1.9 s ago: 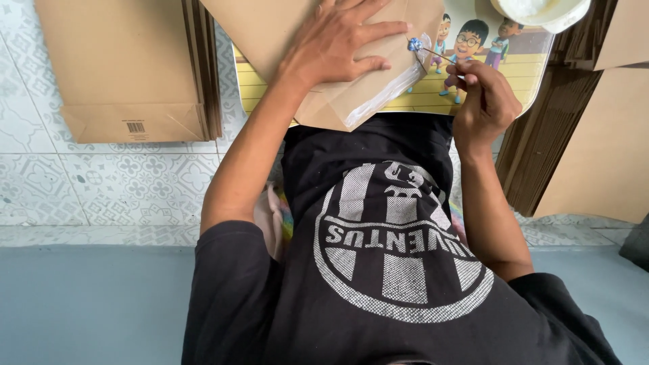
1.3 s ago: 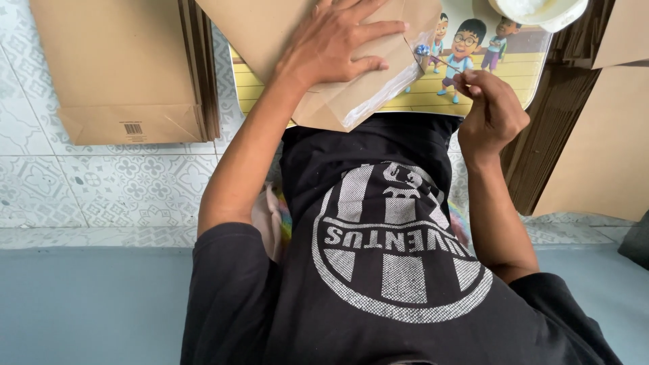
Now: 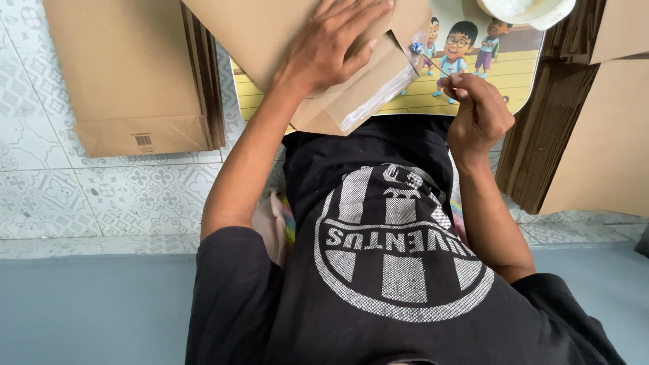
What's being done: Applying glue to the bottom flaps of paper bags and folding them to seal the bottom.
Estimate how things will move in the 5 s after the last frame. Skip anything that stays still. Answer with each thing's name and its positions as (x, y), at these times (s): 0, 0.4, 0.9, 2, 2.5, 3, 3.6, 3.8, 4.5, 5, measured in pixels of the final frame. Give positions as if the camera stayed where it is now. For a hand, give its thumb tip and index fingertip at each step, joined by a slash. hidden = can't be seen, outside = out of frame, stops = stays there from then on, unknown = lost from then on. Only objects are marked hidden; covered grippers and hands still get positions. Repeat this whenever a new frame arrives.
brown paper bag with open bottom flaps: (309, 35) (311, 36) (310, 37) (312, 37) (311, 37) (311, 39) (314, 44) (314, 46) (317, 52) (317, 60)
thin glue stick applicator with blue tip: (434, 63) (444, 49) (437, 4) (421, 19) (462, 38) (459, 38) (438, 58) (430, 75) (530, 11) (559, 3)
left hand: (371, 41)/(388, 3) (365, 31)/outside (370, 34)/outside (375, 42)/outside (384, 24)/(393, 8) (391, 22)/outside (375, 44)/(385, 28) (372, 43)/(381, 26) (318, 88)/(323, 68) (300, 91)/(308, 74)
right hand: (463, 81)/(456, 79) (484, 67)/(477, 63) (457, 7)/(447, 6) (450, 34)/(443, 32) (504, 58)/(496, 56) (499, 54)/(491, 54) (472, 67)/(464, 69) (471, 85)/(462, 88) (554, 35)/(550, 27) (586, 26)/(578, 14)

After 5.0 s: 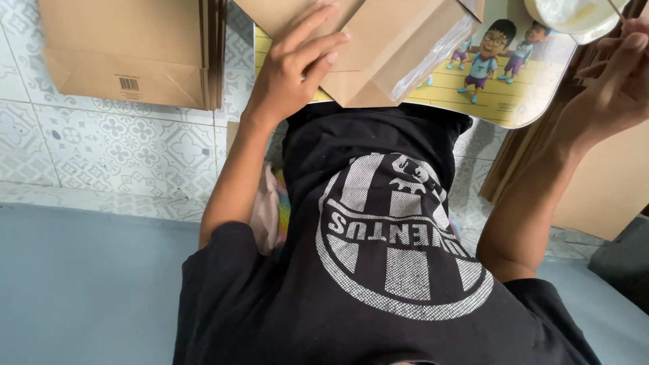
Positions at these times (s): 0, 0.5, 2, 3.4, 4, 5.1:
brown paper bag with open bottom flaps: (360, 22) (364, 24) (367, 33) (355, 27) (352, 14) (317, 18)
thin glue stick applicator with blue tip: (616, 9) (614, 19) (414, 90) (607, 26) hidden hidden
left hand: (334, 55)/(348, 36) (347, 67)/(350, 53) (344, 70)/(348, 64) (344, 79)/(362, 61) (364, 102)/(359, 62) (368, 84)/(375, 69)
right hand: (636, 37)/(631, 23) (632, 54)/(631, 35) (446, 105)/(440, 104) (625, 80)/(620, 57) outside (511, 103)/(505, 96)

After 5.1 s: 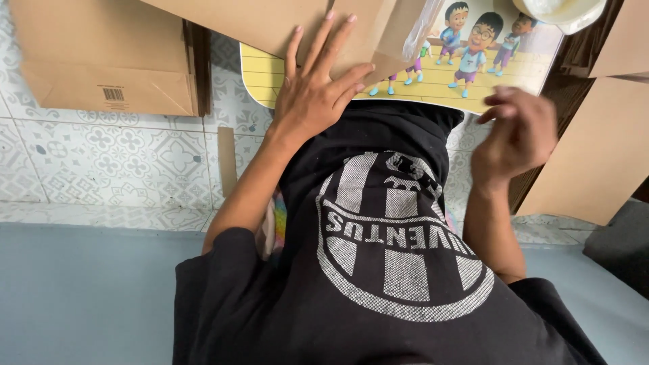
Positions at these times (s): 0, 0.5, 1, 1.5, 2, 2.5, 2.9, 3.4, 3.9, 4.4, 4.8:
thin glue stick applicator with blue tip: hidden (411, 86) (410, 86) (407, 87) (403, 89) (412, 83) (425, 83) (389, 104) (416, 91) (422, 88) (408, 95)
left hand: (363, 83)/(369, 67) (365, 85)/(363, 59) stops
right hand: (506, 97)/(500, 91) (435, 111)/(428, 109) (438, 112)/(429, 108) (435, 114)/(428, 111) (432, 114)/(426, 114) (433, 115)/(426, 109) (451, 113)/(445, 113) (411, 126)/(409, 126) (447, 119)/(437, 112) (453, 112)/(444, 108) (429, 118)/(427, 118)

